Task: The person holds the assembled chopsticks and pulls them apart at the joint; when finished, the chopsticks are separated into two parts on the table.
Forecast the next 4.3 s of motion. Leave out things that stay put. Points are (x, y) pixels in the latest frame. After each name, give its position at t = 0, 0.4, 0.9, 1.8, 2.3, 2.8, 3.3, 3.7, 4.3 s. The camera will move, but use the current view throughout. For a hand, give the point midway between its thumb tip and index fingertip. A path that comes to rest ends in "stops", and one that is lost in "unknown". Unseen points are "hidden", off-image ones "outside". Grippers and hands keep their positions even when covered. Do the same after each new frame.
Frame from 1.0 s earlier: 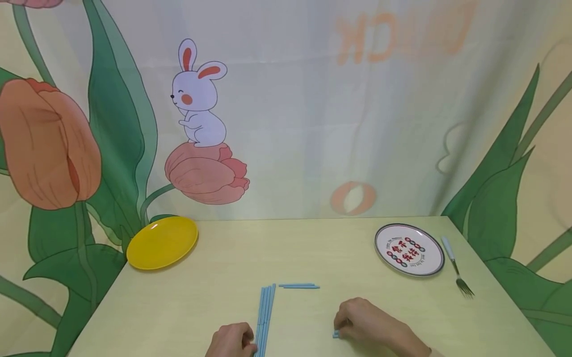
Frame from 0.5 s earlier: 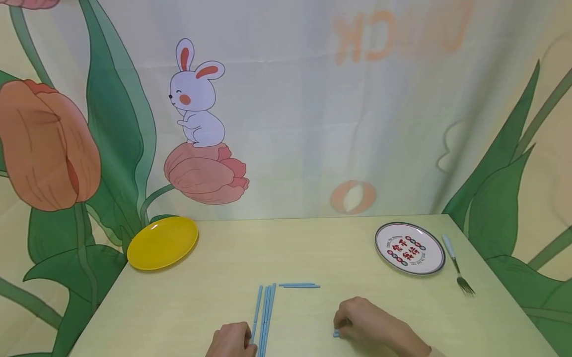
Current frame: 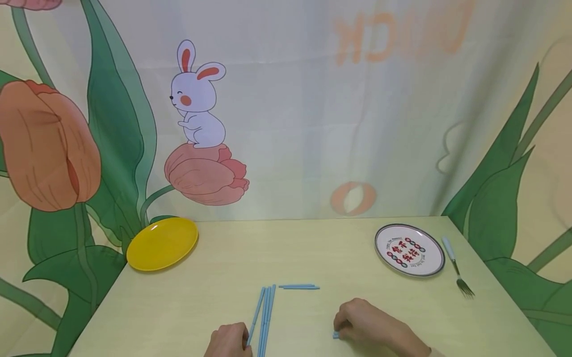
light blue chopstick, thin half: (251, 331) (247, 325) (252, 310) (277, 282) (287, 279) (294, 276) (291, 272) (242, 265) (256, 267)
light blue chopstick, thick half: (260, 300) (260, 292) (272, 282) (303, 268) (314, 272) (316, 274) (313, 271) (358, 251) (353, 262)
left hand: (250, 333) (246, 326) (252, 306) (269, 279) (280, 273) (289, 270) (284, 265) (237, 264) (253, 261)
right hand: (332, 323) (331, 316) (326, 294) (314, 268) (309, 266) (307, 268) (307, 263) (349, 247) (339, 259)

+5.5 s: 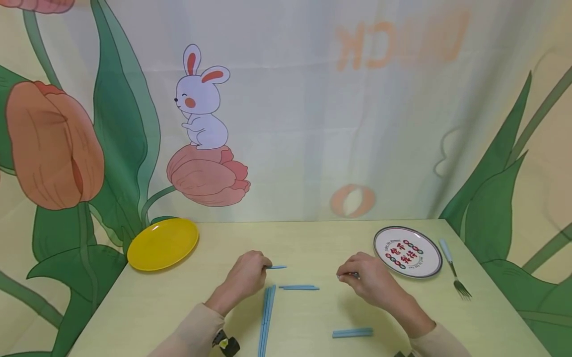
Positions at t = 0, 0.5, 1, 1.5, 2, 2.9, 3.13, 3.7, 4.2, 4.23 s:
light blue chopstick, thin half: (274, 267) (282, 271) (288, 275) (293, 278) (294, 280) stops
light blue chopstick, thick half: (349, 275) (346, 281) (344, 287) (343, 292) (341, 295) (341, 304) (341, 307) (340, 312) stops
left hand: (269, 260) (277, 264) (284, 267) (288, 269) (290, 270) stops
right hand: (334, 269) (331, 276) (330, 283) (329, 288) (327, 291) (328, 298) (327, 300) stops

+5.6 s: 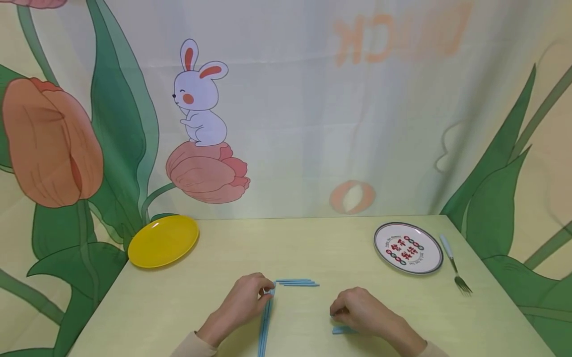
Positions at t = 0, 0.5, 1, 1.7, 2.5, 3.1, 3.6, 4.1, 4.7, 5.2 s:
light blue chopstick, thick half: (341, 315) (342, 318) (342, 319) (342, 320) (341, 321) hidden hidden hidden hidden (351, 323)
light blue chopstick, thin half: (262, 334) (262, 334) (262, 334) (262, 334) (262, 329) (261, 327) (258, 324) (258, 324) (257, 315) (258, 306)
light blue chopstick, thick half: (267, 305) (267, 305) (267, 305) (267, 305) (266, 299) (267, 298) (266, 292) (266, 293) (267, 286) (271, 276)
left hand: (274, 284) (266, 304) (260, 318) (268, 325) (267, 324) (263, 326) (257, 326) (257, 324) (257, 318) (257, 307)

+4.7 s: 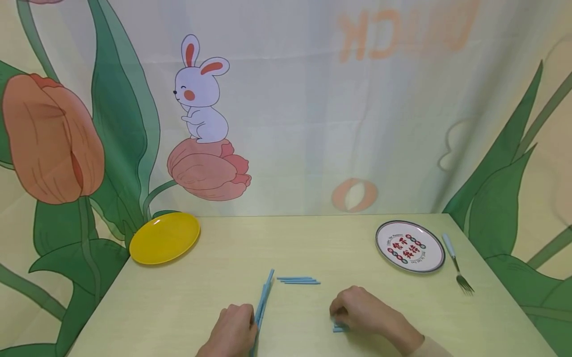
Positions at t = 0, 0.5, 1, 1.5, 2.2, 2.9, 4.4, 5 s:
light blue chopstick, thin half: (258, 312) (259, 303) (267, 286) (271, 277) (282, 269) (288, 265) (244, 257) (260, 260)
light blue chopstick, thick half: (268, 284) (272, 274) (285, 264) (296, 258) (310, 262) (313, 264) (367, 242) (355, 254)
left hand: (258, 315) (258, 305) (262, 290) (266, 276) (276, 265) (282, 259) (244, 255) (258, 255)
right hand: (329, 308) (327, 294) (323, 281) (320, 270) (313, 259) (307, 254) (355, 240) (346, 250)

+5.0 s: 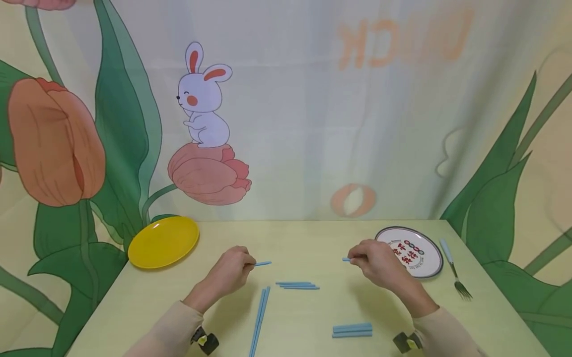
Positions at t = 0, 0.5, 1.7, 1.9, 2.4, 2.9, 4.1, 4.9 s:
light blue chopstick, thin half: (259, 264) (265, 261) (278, 261) (282, 261) (287, 265) (294, 272) (294, 279) (296, 280)
light blue chopstick, thick half: (354, 259) (353, 262) (351, 273) (351, 276) (350, 285) (349, 291) (348, 300) (347, 306)
left hand: (257, 259) (263, 257) (275, 256) (277, 256) (283, 259) (288, 264) (290, 270) (291, 272)
right hand: (345, 254) (344, 257) (341, 269) (341, 271) (342, 279) (341, 285) (339, 293) (338, 297)

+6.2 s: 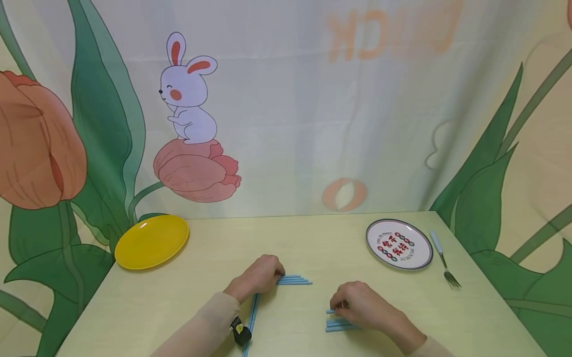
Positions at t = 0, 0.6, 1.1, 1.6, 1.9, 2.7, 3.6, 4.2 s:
left hand: (283, 268) (282, 267) (279, 270) (274, 275) (273, 281) (262, 304) (261, 319) (259, 322)

